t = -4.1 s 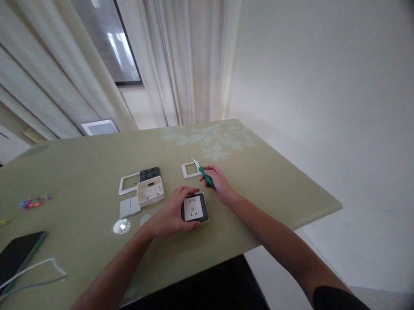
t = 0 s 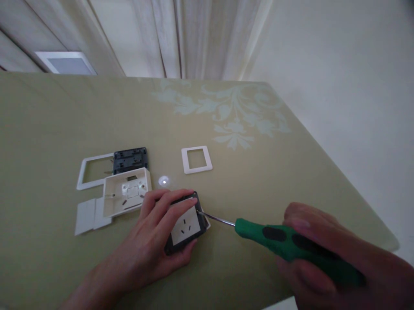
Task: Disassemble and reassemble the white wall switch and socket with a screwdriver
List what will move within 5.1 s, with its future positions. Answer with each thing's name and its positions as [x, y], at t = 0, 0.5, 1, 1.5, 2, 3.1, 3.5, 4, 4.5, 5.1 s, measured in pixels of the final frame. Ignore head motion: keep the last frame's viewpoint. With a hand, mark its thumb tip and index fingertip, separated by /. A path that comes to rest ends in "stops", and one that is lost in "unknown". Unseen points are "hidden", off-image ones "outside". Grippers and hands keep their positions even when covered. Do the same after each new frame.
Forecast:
green-handled screwdriver: [275, 238] [273, 233] [282, 211] [233, 174] [230, 176] [215, 193] stops
white socket module with dark rim: [186, 224] [185, 223] [183, 224] [142, 202] [142, 184] [137, 184] [141, 182] [139, 184] [141, 183] [143, 184]
white socket back box: [207, 225] [206, 225] [180, 218] stops
left hand: [188, 231]/[197, 202] [187, 230]/[195, 200] [186, 232]/[192, 200] [112, 188]/[156, 169] [118, 180]/[137, 156] [121, 177]/[132, 152] [115, 177]/[138, 153] [113, 178]/[141, 154] [115, 176]/[142, 153] [116, 175]/[144, 154]
right hand: [279, 266]/[266, 236] [293, 258]/[281, 215] [330, 209]/[328, 186] [252, 158]/[251, 165] [239, 162]/[243, 162] [129, 224]/[112, 182] [131, 236]/[115, 202] [134, 229]/[126, 196] [144, 209]/[144, 172] [144, 208]/[149, 169]

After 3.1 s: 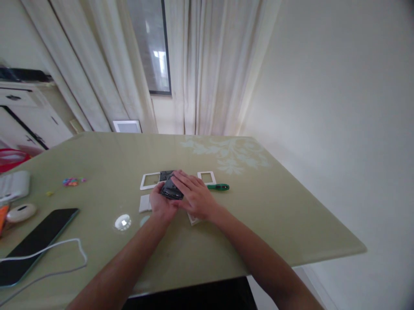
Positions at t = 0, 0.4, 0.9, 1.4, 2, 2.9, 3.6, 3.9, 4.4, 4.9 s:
white socket module with dark rim: [172, 188] [175, 186] [173, 188] [174, 188] [175, 188] [179, 189] [180, 186] [209, 167] [234, 171] [233, 169]
left hand: [167, 181]/[173, 170] [165, 180]/[176, 170] [163, 181]/[177, 171] [164, 180]/[177, 170] [165, 179]/[179, 171] [172, 181]/[181, 171] [178, 180]/[181, 172] [178, 177]/[180, 179] [208, 158]/[209, 160] [215, 162]/[213, 168]
right hand: [172, 201]/[170, 177] [173, 208]/[169, 187] [174, 205]/[172, 187] [179, 196]/[181, 177] [179, 195]/[182, 176] [182, 194]/[186, 185] [184, 189]/[188, 185] [212, 168]/[211, 171] [236, 169]/[232, 172] [235, 167]/[231, 169]

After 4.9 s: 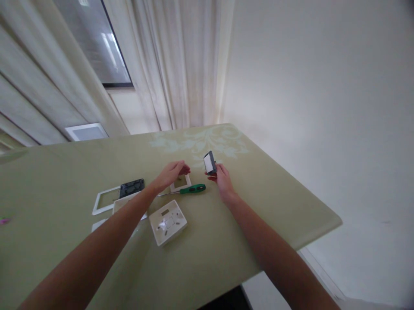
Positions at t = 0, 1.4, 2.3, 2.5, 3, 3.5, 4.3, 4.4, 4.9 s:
green-handled screwdriver: [188, 189] [188, 189] [186, 175] [198, 165] [185, 173] [178, 172] [190, 165] stops
white socket module with dark rim: [210, 164] [195, 173] [173, 174] stops
white socket back box: [168, 222] [182, 227] [179, 220] [184, 207] [172, 196] [161, 196] stops
white switch back box: [124, 204] [124, 204] [124, 204] [124, 204] [124, 204] [127, 206] [131, 210] [130, 213] [151, 255]
left hand: [188, 160]/[188, 167] [187, 235]/[188, 209] [182, 228]/[182, 204] [186, 219]/[186, 191] [175, 212]/[177, 182] [164, 201]/[159, 178] [130, 203]/[130, 193] [139, 211]/[137, 197] [161, 228]/[159, 225]
right hand: [212, 162]/[209, 165] [199, 171]/[202, 169] [193, 181]/[194, 174] [196, 174]/[198, 168] [185, 179]/[186, 173] [177, 178]/[179, 173] [188, 170]/[190, 167] stops

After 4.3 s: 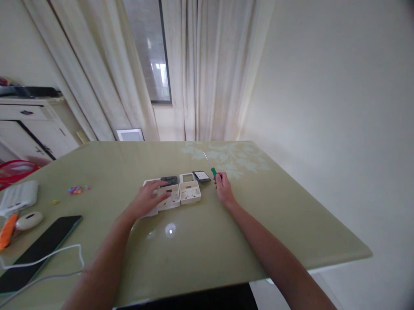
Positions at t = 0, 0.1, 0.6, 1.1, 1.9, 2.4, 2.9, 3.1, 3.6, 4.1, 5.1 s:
green-handled screwdriver: [213, 171] [214, 171] [215, 171] [214, 171] [216, 162] [198, 204] [202, 196] [204, 200] [202, 204] [213, 189] [207, 202]
white switch back box: [168, 197] [169, 199] [185, 231] [191, 232] [191, 232] [191, 232] [191, 232] [191, 232] [191, 232] [191, 233] [193, 227]
dark grey switch module: [169, 181] [169, 181] [169, 181] [170, 185] [176, 187] [183, 208] [190, 208] [191, 211] [189, 214] [201, 202] [199, 216]
left hand: [167, 192]/[165, 186] [173, 200]/[170, 189] [189, 217]/[187, 215] [169, 192]/[171, 185] [170, 177]/[177, 179] [177, 201]/[180, 201] [190, 216]/[192, 204] [190, 221]/[193, 208] [187, 216]/[192, 214] [186, 263]/[186, 198] [191, 238]/[194, 204]
right hand: [212, 175]/[214, 173] [213, 175]/[214, 173] [213, 175]/[214, 173] [213, 174]/[214, 173] [217, 172]/[218, 169] [190, 236]/[195, 197] [197, 217]/[196, 199] [197, 222]/[197, 204] [196, 218]/[198, 210] [207, 198]/[211, 201] [203, 211]/[206, 211]

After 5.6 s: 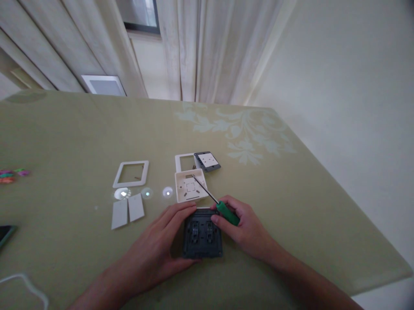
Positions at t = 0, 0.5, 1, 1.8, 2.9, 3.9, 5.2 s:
green-handled screwdriver: [221, 207] [224, 204] [216, 213] [215, 219] [214, 215] [212, 212] [207, 175]
left hand: [192, 253]/[198, 210] [192, 252]/[199, 209] [193, 249]/[199, 209] [197, 249]/[197, 215] [176, 213]/[174, 201] [137, 176]/[144, 175] [176, 226]/[185, 231]
right hand: [211, 217]/[212, 213] [213, 215]/[216, 205] [212, 263]/[203, 205] [216, 260]/[201, 208] [214, 263]/[198, 206] [208, 261]/[196, 202] [216, 181]/[194, 165]

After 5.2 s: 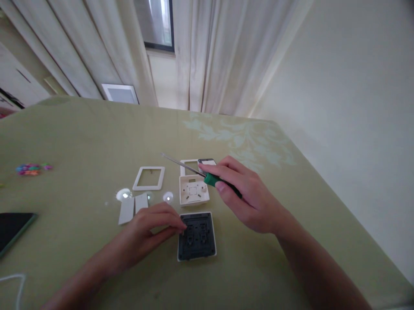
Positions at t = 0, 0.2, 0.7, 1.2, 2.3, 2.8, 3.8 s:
green-handled screwdriver: [210, 178] [210, 178] [213, 179] [216, 186] [250, 191] stops
left hand: [178, 226]/[186, 231] [177, 231]/[188, 237] [177, 239]/[188, 244] [180, 238]/[190, 242] [181, 241]/[185, 244] [182, 239]/[187, 242] [182, 237]/[184, 240]
right hand: [217, 184]/[198, 168] [219, 183]/[200, 167] [224, 185]/[203, 167] [226, 195]/[209, 174] [229, 196]/[254, 157] [232, 196]/[250, 162] [233, 195]/[247, 162]

